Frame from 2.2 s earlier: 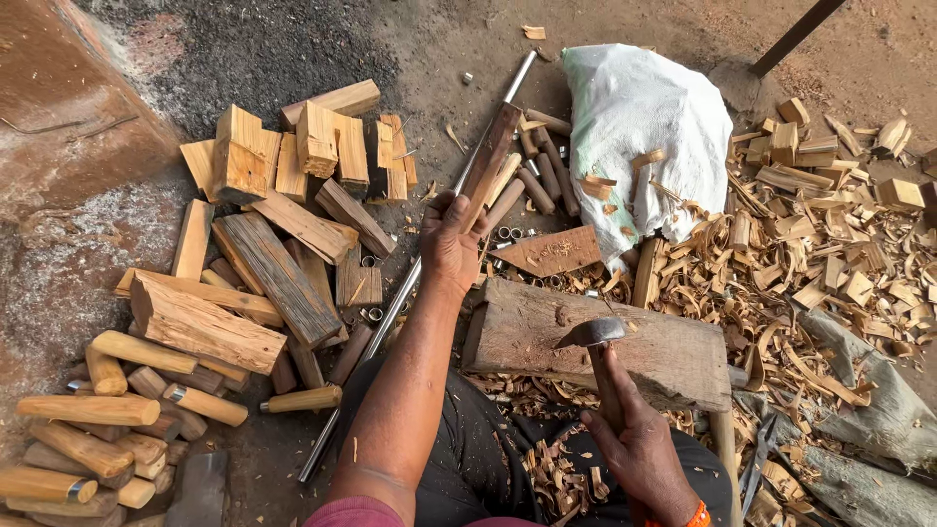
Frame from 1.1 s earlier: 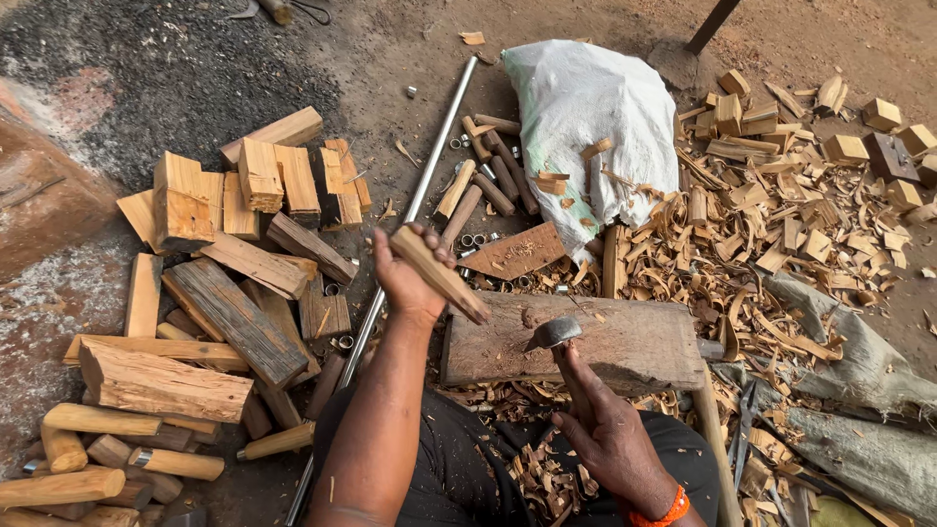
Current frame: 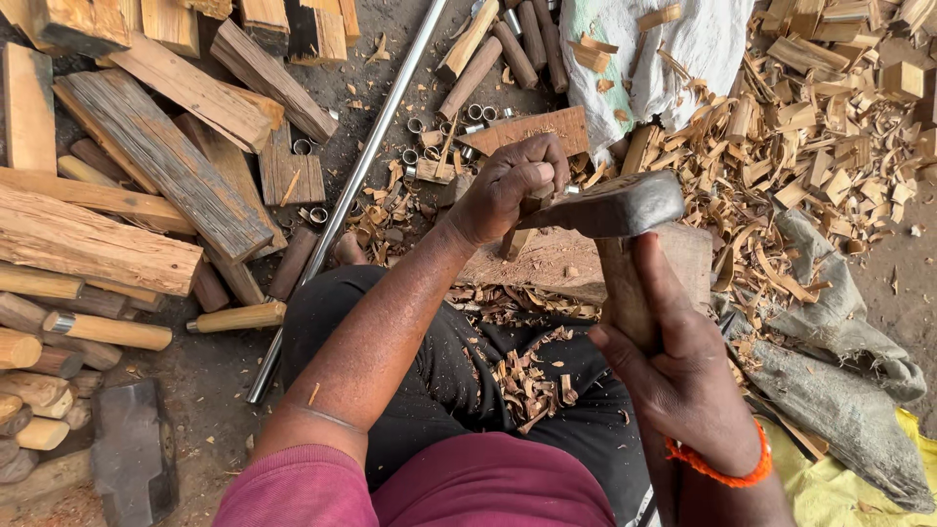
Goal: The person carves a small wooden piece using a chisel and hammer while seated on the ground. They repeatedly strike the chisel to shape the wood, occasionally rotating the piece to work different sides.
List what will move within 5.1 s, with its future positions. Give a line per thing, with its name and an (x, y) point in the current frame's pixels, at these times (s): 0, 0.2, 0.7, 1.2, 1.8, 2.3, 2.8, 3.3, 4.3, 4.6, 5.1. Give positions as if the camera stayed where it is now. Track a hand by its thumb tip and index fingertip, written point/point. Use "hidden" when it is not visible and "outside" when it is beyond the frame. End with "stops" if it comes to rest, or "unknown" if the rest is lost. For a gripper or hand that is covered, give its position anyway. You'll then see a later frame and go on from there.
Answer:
small brown wooden piece: (524, 220) (531, 216) (530, 212) (529, 213) (527, 201) (523, 204) (526, 203) (518, 212) stops
steel adze hammer with wooden handle: (618, 228) (756, 250) (750, 244) (730, 255) (570, 240) (559, 247) (553, 258) (557, 257) (621, 218) (713, 227) (800, 247)
left hand: (548, 172)/(552, 186) (550, 173)/(556, 185) (548, 163)/(555, 175) (548, 161)/(554, 173) (544, 152)/(548, 168) (536, 147)/(544, 161) (534, 141)/(540, 156) (543, 145)/(539, 165) (540, 156)/(543, 177) stops
right hand: (606, 333)/(671, 217) (658, 357)/(763, 236) (652, 340)/(743, 221) (640, 350)/(728, 241) (576, 332)/(599, 245) (571, 337)/(589, 250) (561, 340)/(574, 253) (557, 340)/(575, 259) (608, 323)/(649, 216) (652, 346)/(729, 232) (673, 347)/(758, 243)

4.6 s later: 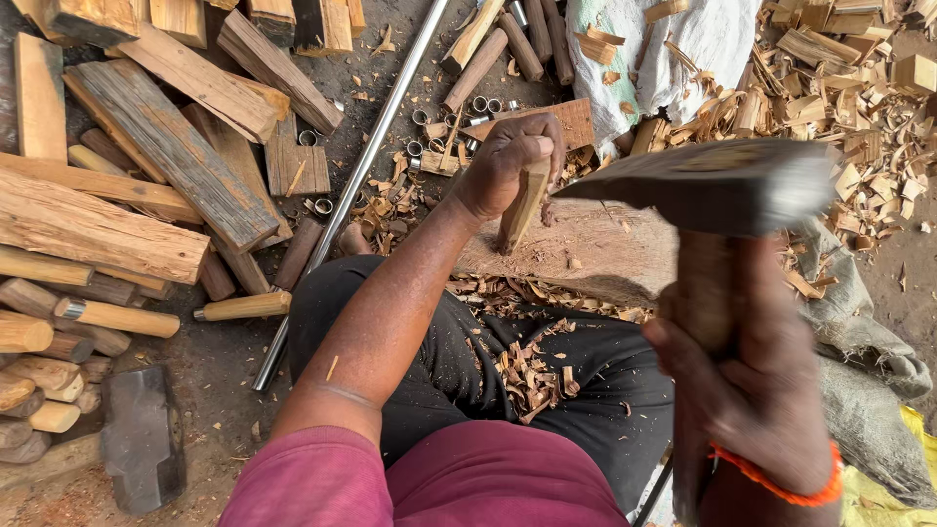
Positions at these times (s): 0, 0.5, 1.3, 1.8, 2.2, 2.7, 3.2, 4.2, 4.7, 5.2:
steel adze hammer with wooden handle: (717, 220) (805, 240) (583, 242) (658, 208) (560, 245) (652, 220) (655, 210) (675, 208) (711, 211) (690, 226)
right hand: (654, 338)/(733, 225) (674, 340)/(763, 236) (584, 324)/(605, 234) (630, 313)/(686, 206) (565, 324)/(581, 238) (623, 331)/(674, 234) (631, 320)/(691, 212) (629, 313)/(693, 196) (647, 330)/(723, 226) (633, 333)/(691, 228)

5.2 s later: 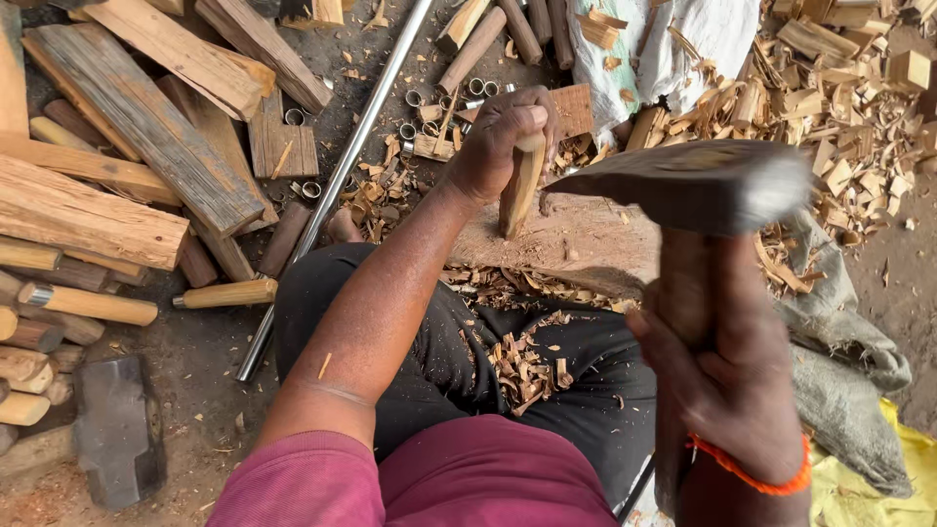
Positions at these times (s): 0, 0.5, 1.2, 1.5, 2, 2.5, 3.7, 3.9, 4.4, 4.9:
steel adze hammer with wooden handle: (697, 220) (646, 239) (551, 231) (703, 244) (638, 253) (569, 229) (802, 195) (691, 205) (641, 201) (587, 205)
left hand: (538, 117)/(543, 142) (532, 116)/(538, 140) (542, 120)/(542, 143) (540, 115)/(542, 138) (546, 115)/(544, 141) (517, 94)/(528, 121) (551, 130)/(548, 151) (549, 128)/(548, 149) (541, 125)/(542, 147) (540, 122)/(541, 143)
right hand: (633, 328)/(698, 221) (599, 328)/(648, 231) (564, 314)/(587, 223) (629, 338)/(702, 250) (596, 327)/(632, 238) (570, 313)/(596, 232) (692, 322)/(816, 196) (645, 312)/(720, 211) (606, 298)/(667, 177) (596, 299)/(637, 197)

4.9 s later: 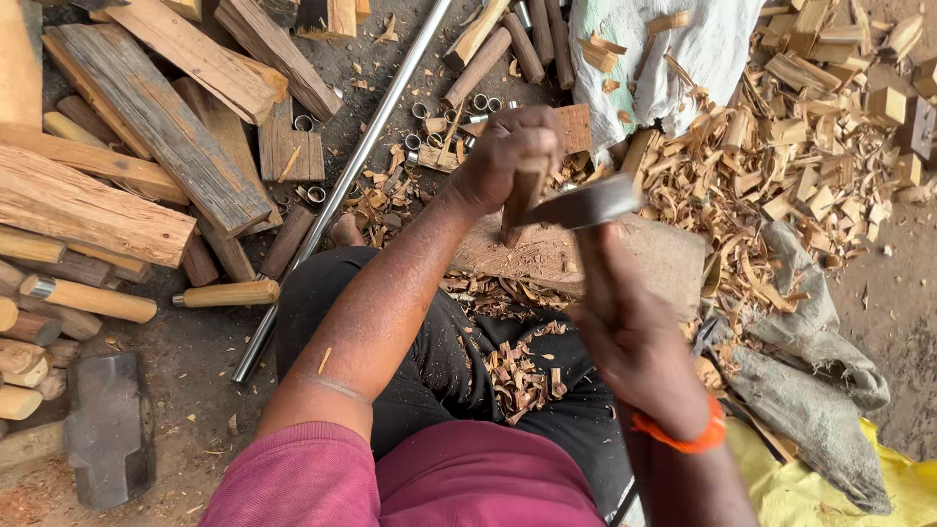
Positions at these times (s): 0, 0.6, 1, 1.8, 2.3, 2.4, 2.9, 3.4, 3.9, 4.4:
steel adze hammer with wooden handle: (589, 220) (577, 240) (549, 243) (580, 243) (671, 218) (608, 218) (616, 212) (678, 229) (817, 243) (667, 226)
left hand: (545, 139)/(545, 159) (540, 131)/(544, 146) (532, 127)/(537, 145) (522, 93)/(541, 131) (552, 162)/(550, 177) (554, 163)/(551, 178) (554, 155)/(555, 171) (525, 109)/(545, 152) (544, 138)/(539, 162) (558, 151)/(543, 165)
right hand: (594, 310)/(636, 214) (584, 321)/(615, 236) (561, 317)/(588, 227) (575, 324)/(605, 246) (631, 321)/(719, 213) (608, 317)/(660, 210) (605, 313)/(650, 214) (635, 326)/(714, 223) (704, 347)/(883, 228) (630, 338)/(697, 232)

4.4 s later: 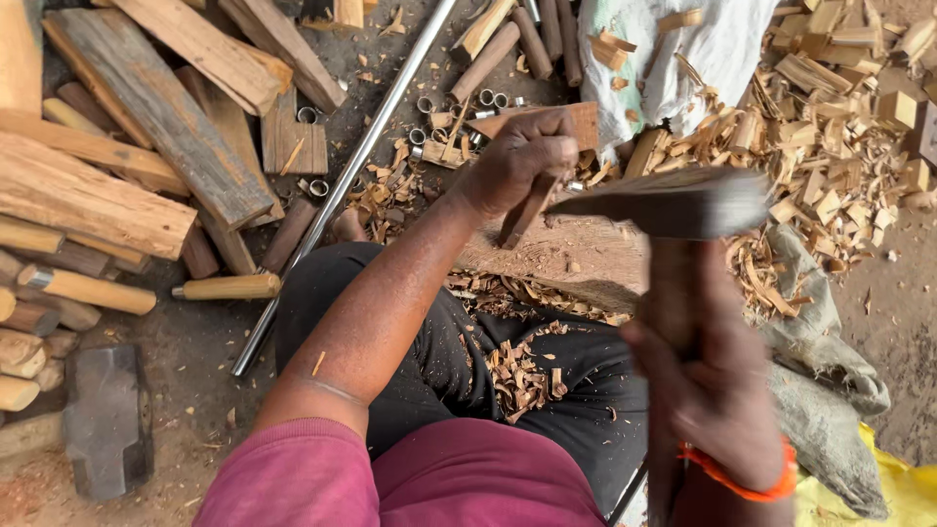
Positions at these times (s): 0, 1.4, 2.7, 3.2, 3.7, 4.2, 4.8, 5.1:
small brown wooden piece: (529, 206) (530, 212) (535, 201) (532, 201) (530, 200) (527, 195) (525, 186) (517, 189)
steel adze hammer with wooden handle: (678, 228) (650, 217) (824, 263) (774, 251) (719, 250) (672, 252) (549, 252) (573, 238)
left hand: (567, 148)/(551, 163) (574, 149)/(563, 169) (570, 136)/(554, 156) (567, 132)/(555, 150) (564, 130)/(552, 151) (553, 122)/(545, 141) (548, 106)/(537, 132) (526, 100)/(534, 146)
right hand: (636, 342)/(708, 236) (632, 324)/(698, 222) (687, 346)/(816, 240) (673, 337)/(804, 242) (645, 337)/(699, 250) (613, 334)/(662, 244) (553, 328)/(573, 250) (572, 327)/(602, 246)

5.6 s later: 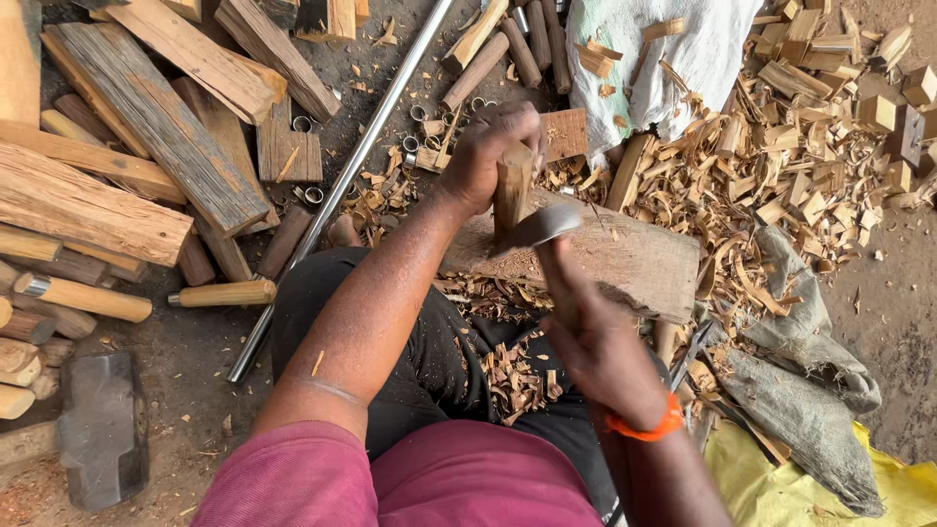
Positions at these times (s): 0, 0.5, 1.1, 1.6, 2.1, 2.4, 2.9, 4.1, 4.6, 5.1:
small brown wooden piece: (511, 190) (506, 136) (526, 182) (517, 206) (520, 218) stops
steel adze hammer with wooden handle: (545, 240) (596, 235) (596, 237) (600, 249) (684, 245) (617, 228) (649, 226) (879, 272) (849, 271) (849, 267)
left hand: (530, 118)/(527, 152) (503, 98)/(490, 95) (525, 135)/(554, 134) (534, 150)/(544, 176) (547, 156)/(544, 191) (551, 161)/(547, 193) (558, 160)/(543, 191) (556, 166)/(553, 196) (556, 161)/(550, 191) (556, 160)/(548, 189)
right hand: (565, 322)/(581, 237) (582, 302)/(619, 238) (577, 312)/(617, 248) (568, 324)/(621, 253) (634, 350)/(702, 254) (604, 337)/(663, 229) (614, 326)/(694, 214) (703, 369)/(813, 274) (692, 369)/(832, 275) (711, 360)/(888, 260)

